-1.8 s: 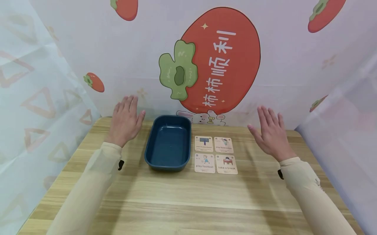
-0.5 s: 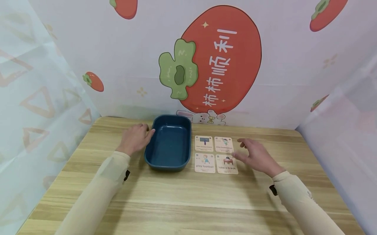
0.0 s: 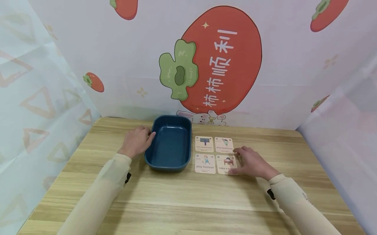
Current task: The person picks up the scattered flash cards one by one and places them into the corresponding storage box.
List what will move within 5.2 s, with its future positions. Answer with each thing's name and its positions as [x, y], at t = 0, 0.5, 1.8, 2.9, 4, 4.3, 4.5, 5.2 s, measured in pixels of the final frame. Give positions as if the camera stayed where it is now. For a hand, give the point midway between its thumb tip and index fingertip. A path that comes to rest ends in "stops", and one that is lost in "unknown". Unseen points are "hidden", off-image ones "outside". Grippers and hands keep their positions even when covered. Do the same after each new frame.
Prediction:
"take a break" flash card: [227, 164] [227, 164] [228, 164] [230, 161] [225, 147] [223, 142] [221, 140] [204, 135]
right hand: [232, 163] [231, 165] [234, 165] [237, 160] [234, 151] [231, 147] [229, 144] [213, 138]

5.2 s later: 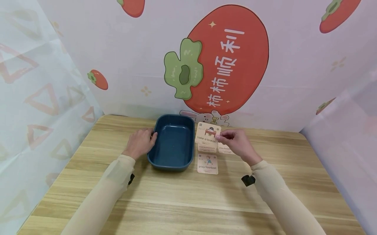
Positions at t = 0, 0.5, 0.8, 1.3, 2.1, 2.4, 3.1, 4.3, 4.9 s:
"take a break" flash card: [208, 135] [197, 137] [193, 139] [188, 141] [186, 144] [178, 146] stops
right hand: [217, 139] [206, 140] [202, 140] [196, 142] [193, 144] [194, 144] [201, 146] [213, 161] [213, 165]

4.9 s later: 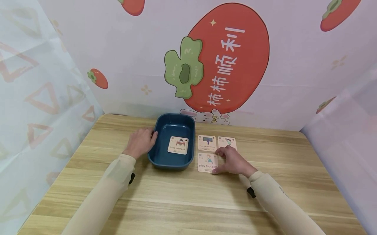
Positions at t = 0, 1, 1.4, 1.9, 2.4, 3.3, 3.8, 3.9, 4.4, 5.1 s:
"play football" flash card: [208, 163] [209, 162] [210, 162] [210, 160] [210, 159] [212, 152] [214, 145] [213, 144] [212, 139] [203, 136]
right hand: [214, 164] [216, 163] [218, 160] [219, 158] [220, 160] [222, 154] [223, 147] [223, 146] [221, 141] [213, 137]

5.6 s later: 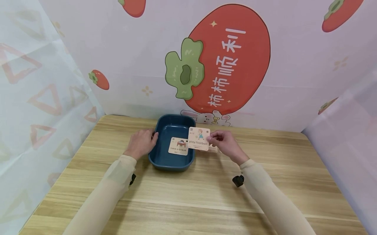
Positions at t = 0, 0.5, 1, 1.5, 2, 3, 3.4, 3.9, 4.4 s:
"play football" flash card: [199, 138] [193, 140] [190, 141] [188, 145] [187, 145] [186, 146] [179, 148] [174, 149] [174, 149]
right hand: [208, 139] [202, 140] [197, 142] [194, 142] [194, 143] [193, 144] [192, 145] [195, 144] [206, 144]

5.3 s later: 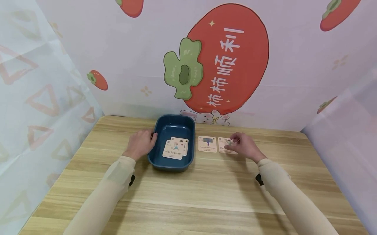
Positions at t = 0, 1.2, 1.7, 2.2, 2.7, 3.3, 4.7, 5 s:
flash card with child in teal: [227, 146] [227, 146] [227, 145] [228, 145] [227, 146] [228, 144] [221, 136] [216, 136]
right hand: [229, 144] [232, 148] [232, 147] [235, 143] [237, 144] [237, 145] [231, 138] [226, 137]

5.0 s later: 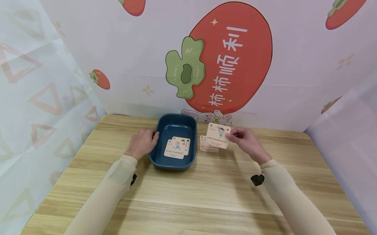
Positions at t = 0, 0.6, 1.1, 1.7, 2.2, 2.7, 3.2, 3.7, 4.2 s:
flash card with child in teal: [218, 136] [206, 136] [198, 139] [191, 143] [188, 147] [185, 148] [179, 154] stops
right hand: [228, 137] [216, 136] [206, 139] [199, 142] [194, 145] [192, 146] [194, 145] [201, 143] [211, 143]

